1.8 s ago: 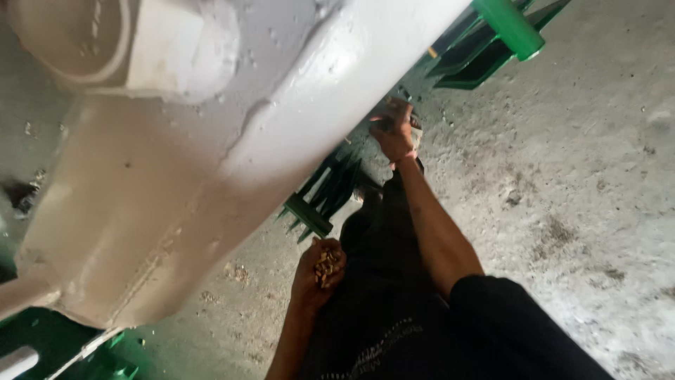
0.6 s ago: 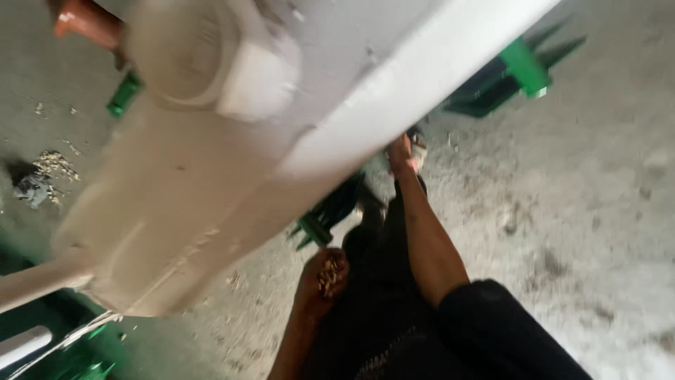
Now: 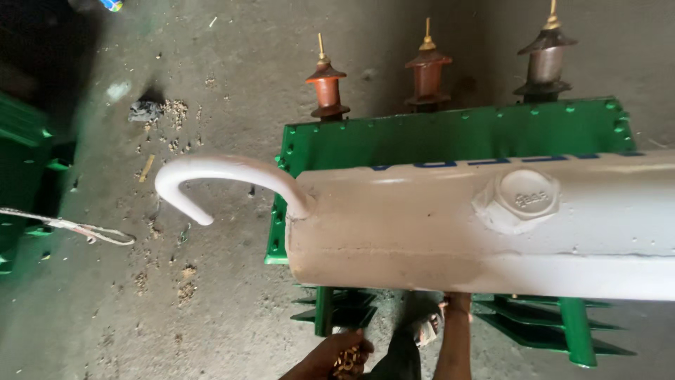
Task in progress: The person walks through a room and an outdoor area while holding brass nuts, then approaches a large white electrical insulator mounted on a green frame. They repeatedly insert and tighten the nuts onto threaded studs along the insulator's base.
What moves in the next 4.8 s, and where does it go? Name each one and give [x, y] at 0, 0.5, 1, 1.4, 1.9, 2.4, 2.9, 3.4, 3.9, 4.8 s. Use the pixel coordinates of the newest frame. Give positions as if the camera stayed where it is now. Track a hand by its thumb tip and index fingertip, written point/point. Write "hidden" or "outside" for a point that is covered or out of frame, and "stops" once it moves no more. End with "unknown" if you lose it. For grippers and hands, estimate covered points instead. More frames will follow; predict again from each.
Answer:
handful of brass nuts: [347, 363] [351, 353] [352, 355] [346, 357] [345, 357] [339, 364] [321, 372] [321, 372] [314, 369] [302, 367]
left hand: [359, 328]/[365, 349] [363, 323]/[369, 344] [367, 322]/[372, 343] [360, 326]/[365, 348] [360, 326]/[365, 345] [348, 334]/[355, 356] [333, 340]/[339, 362] [332, 340]/[340, 361] [325, 336]/[333, 358] [317, 336]/[321, 359]
right hand: [444, 274]/[455, 277] [457, 272]/[469, 273] [448, 272]/[456, 272] [447, 270]/[450, 269] [448, 274]/[462, 272] [436, 278]/[451, 276] [415, 284]/[426, 282] [415, 300]/[423, 289] [388, 298]/[406, 286] [428, 283]/[443, 286]

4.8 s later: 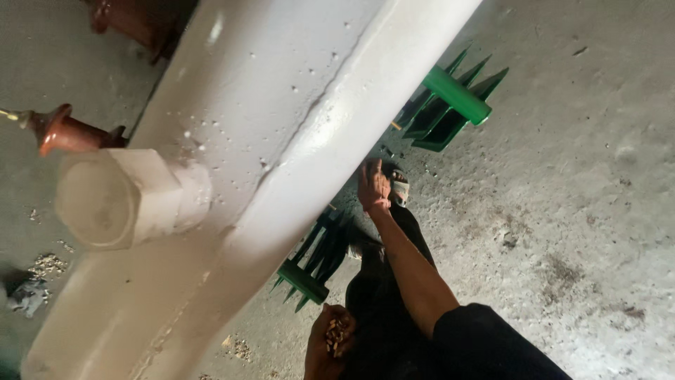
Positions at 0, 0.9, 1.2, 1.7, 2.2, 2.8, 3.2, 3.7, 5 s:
handful of brass nuts: [336, 336] [338, 320] [344, 318] [340, 321] [340, 323] [326, 332] [326, 335] [317, 328] [320, 344]
left hand: [323, 304]/[342, 314] [327, 293]/[346, 304] [332, 293]/[349, 302] [329, 291]/[348, 302] [324, 297]/[345, 308] [313, 307]/[335, 318] [313, 308]/[332, 319] [307, 306]/[323, 317] [306, 316]/[326, 325]
right hand: [359, 166]/[371, 154] [348, 176]/[368, 155] [359, 180]/[365, 164] [360, 176]/[370, 160] [353, 171]/[364, 152] [356, 177]/[367, 156] [348, 183]/[361, 161] [328, 187]/[344, 169] [349, 193]/[356, 172]

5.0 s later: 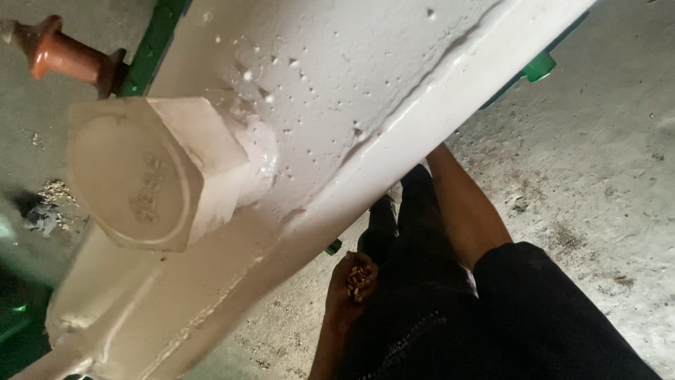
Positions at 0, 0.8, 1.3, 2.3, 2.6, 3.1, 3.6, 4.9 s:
handful of brass nuts: [358, 281] [364, 283] [355, 283] [354, 276] [350, 274] [346, 270] [352, 266] [349, 282]
left hand: [344, 254]/[364, 264] [350, 253]/[370, 262] [344, 255]/[363, 262] [342, 252]/[354, 254] [338, 246]/[357, 259] [334, 243]/[353, 252] [341, 237]/[360, 251] [337, 255]/[355, 262]
right hand: [384, 134]/[394, 112] [382, 131]/[390, 109] [385, 132]/[393, 112] [374, 139]/[380, 121] [373, 129]/[378, 112] [366, 123]/[371, 106] [367, 122]/[373, 107] [391, 127]/[395, 115]

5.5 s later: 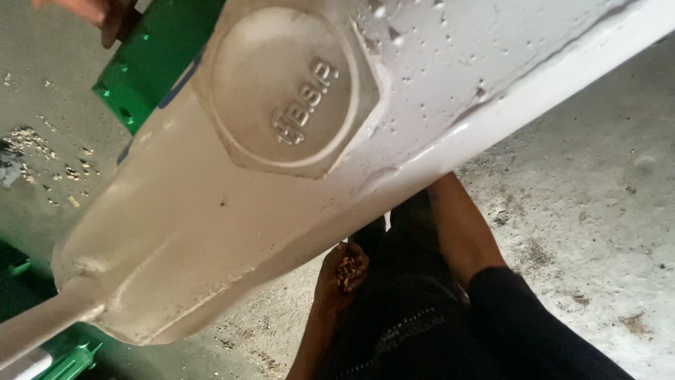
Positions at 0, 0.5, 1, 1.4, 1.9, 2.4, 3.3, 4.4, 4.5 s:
handful of brass nuts: [348, 270] [347, 268] [346, 252] [344, 259] [346, 255] [339, 263] stops
left hand: [336, 243]/[356, 252] [329, 240]/[355, 250] [320, 220]/[356, 232] [322, 220]/[352, 232] [340, 225]/[358, 232] [329, 233]/[349, 243] stops
right hand: [403, 122]/[408, 113] [409, 112]/[413, 104] [350, 238]/[347, 224] [333, 252]/[333, 241] [348, 244]/[346, 231] [410, 122]/[416, 113] [428, 143]/[416, 124] [423, 118]/[404, 111] [421, 111]/[402, 105]

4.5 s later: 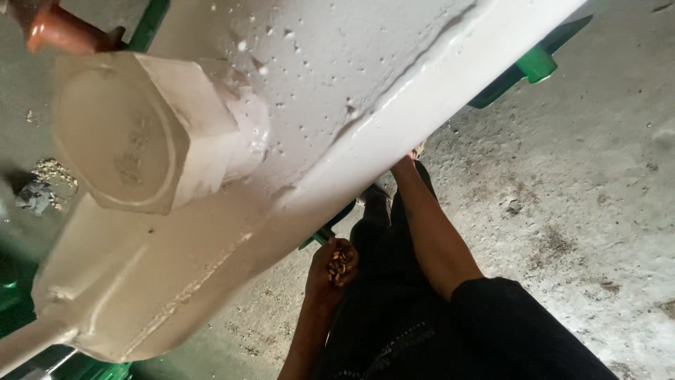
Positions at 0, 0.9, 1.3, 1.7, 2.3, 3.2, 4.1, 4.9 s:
handful of brass nuts: [337, 266] [348, 264] [351, 259] [353, 264] [352, 264] [347, 265] stops
left hand: [328, 239]/[346, 246] [343, 237]/[354, 243] [344, 234]/[358, 241] [346, 237]/[359, 243] [343, 237]/[358, 245] [339, 239]/[354, 249] [337, 238]/[355, 244] [333, 239]/[352, 246]
right hand: [413, 105]/[393, 100] [407, 88]/[389, 83] [406, 84]/[389, 79] [405, 87]/[388, 82] [410, 101]/[396, 98] [422, 108]/[409, 104] [401, 89]/[390, 87] [412, 90]/[403, 89]

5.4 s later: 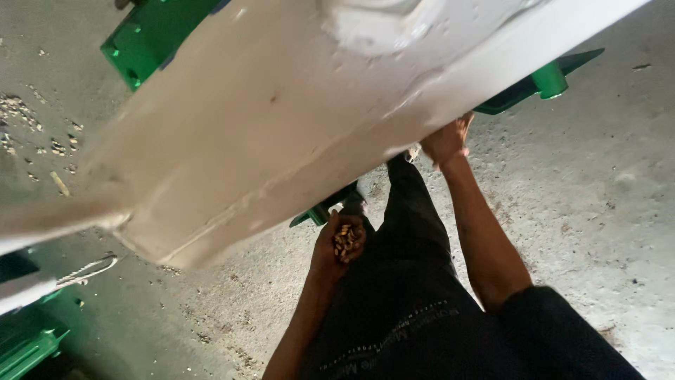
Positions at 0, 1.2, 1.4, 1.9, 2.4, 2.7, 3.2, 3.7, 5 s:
handful of brass nuts: [346, 241] [310, 261] [310, 257] [320, 254] [305, 252] [289, 257] [290, 264] stops
single brass nut: hidden hidden hidden [334, 242] [359, 186] [371, 131] [368, 134] [365, 129] hidden
left hand: [331, 211]/[357, 223] [309, 225]/[324, 239] [308, 224]/[324, 239] [321, 231]/[329, 237] [307, 226]/[320, 232] [288, 230]/[301, 237] [290, 238]/[302, 246] [288, 243]/[298, 252] [286, 241]/[297, 250]
right hand: [407, 125]/[409, 117] [311, 258]/[309, 246] [314, 256]/[315, 246] [325, 252]/[330, 238] [355, 187]/[363, 177] [370, 135]/[380, 130] [369, 136]/[369, 138] [378, 120]/[365, 131] [371, 131]/[364, 138]

